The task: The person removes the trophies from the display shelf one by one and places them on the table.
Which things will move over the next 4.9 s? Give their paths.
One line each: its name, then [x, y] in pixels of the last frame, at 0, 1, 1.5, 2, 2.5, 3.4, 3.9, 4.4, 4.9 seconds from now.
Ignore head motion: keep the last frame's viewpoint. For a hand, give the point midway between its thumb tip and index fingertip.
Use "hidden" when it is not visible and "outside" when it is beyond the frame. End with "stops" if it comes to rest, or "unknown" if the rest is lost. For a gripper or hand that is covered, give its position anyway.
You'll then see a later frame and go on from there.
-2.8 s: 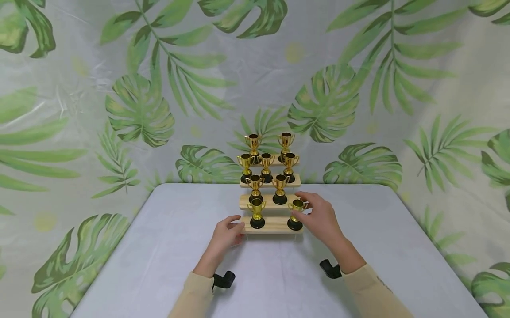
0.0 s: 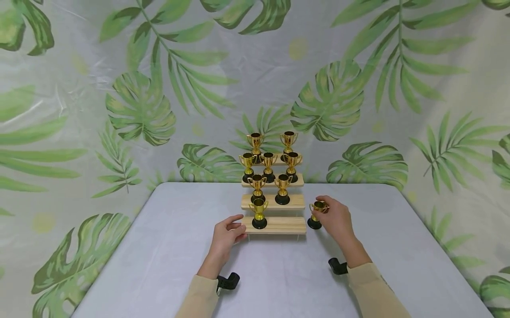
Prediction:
small gold trophy with black base: [259, 213] [259, 213] [259, 213] [259, 213] [259, 213] [259, 214] [259, 214] [264, 214] [283, 215]
right hand: [317, 204] [320, 195] [304, 199] [279, 202] [265, 202] [256, 204] [256, 204] [261, 203] [281, 203]

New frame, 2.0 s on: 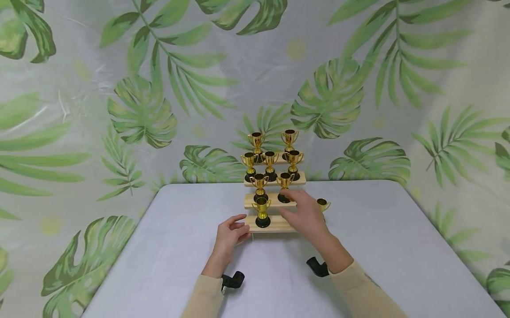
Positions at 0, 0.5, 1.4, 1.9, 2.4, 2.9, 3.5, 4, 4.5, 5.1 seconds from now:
small gold trophy with black base: [262, 212] [262, 212] [262, 213] [261, 213] [266, 213] [286, 213] [315, 211] [327, 217] [326, 223] [326, 226]
right hand: [281, 200] [267, 201] [259, 203] [259, 203] [264, 202] [284, 201] [314, 198] [326, 205] [326, 211] [325, 215]

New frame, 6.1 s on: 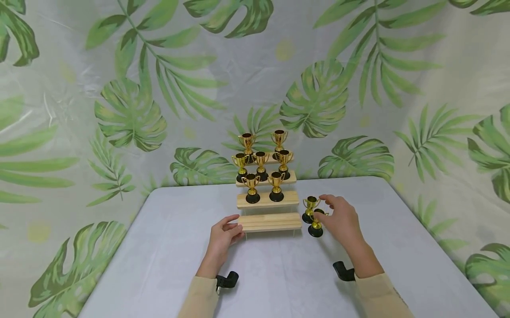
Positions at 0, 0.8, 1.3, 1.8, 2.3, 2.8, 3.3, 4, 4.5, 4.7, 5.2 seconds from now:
small gold trophy with black base: [277, 186] [277, 186] [277, 186] [277, 187] [276, 187] [276, 188] [278, 189] [288, 184] [302, 181] [309, 180] [325, 183]
right hand: [320, 205] [301, 186] [286, 178] [278, 175] [274, 176] [274, 177] [276, 178] [287, 173] [301, 170] [308, 169] [326, 173]

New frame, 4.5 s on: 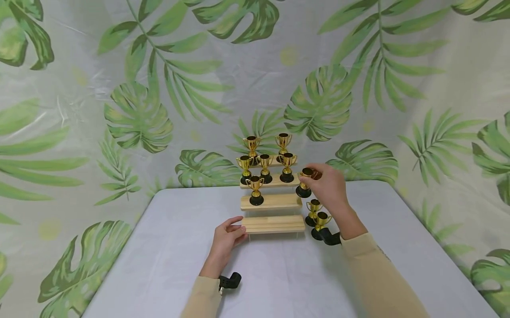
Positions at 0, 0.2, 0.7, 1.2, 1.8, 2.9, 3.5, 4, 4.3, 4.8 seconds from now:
small gold trophy with black base: [305, 183] [313, 182] [329, 186] [337, 194] [336, 205] [337, 213] stops
right hand: [305, 172] [312, 171] [329, 175] [337, 182] [338, 194] [338, 203] [341, 201] [340, 193] [337, 192] [326, 190]

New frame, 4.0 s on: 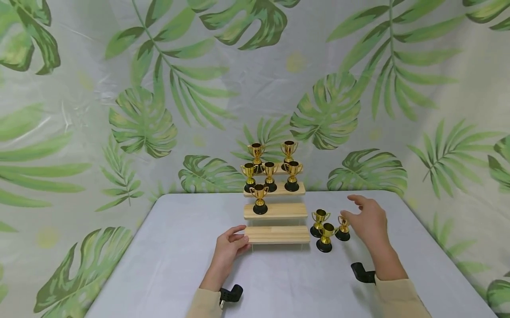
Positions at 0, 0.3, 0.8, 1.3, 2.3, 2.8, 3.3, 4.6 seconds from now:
small gold trophy with black base: [260, 200] [260, 200] [260, 200] [260, 200] [260, 200] [260, 200] [260, 199] [270, 199]
right hand: [347, 203] [344, 202] [332, 200] [313, 198] [275, 187] [266, 185] [260, 187] [271, 187]

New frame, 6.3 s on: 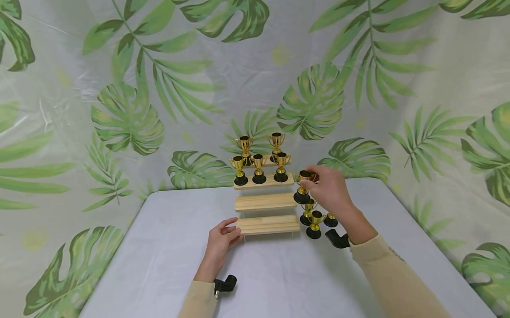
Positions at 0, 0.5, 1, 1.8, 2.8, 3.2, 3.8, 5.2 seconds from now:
small gold trophy with black base: [303, 187] [327, 189] [349, 201] [356, 217] [356, 221] stops
right hand: [305, 176] [329, 179] [351, 189] [358, 207] [357, 212] [359, 208] [359, 201] [325, 177]

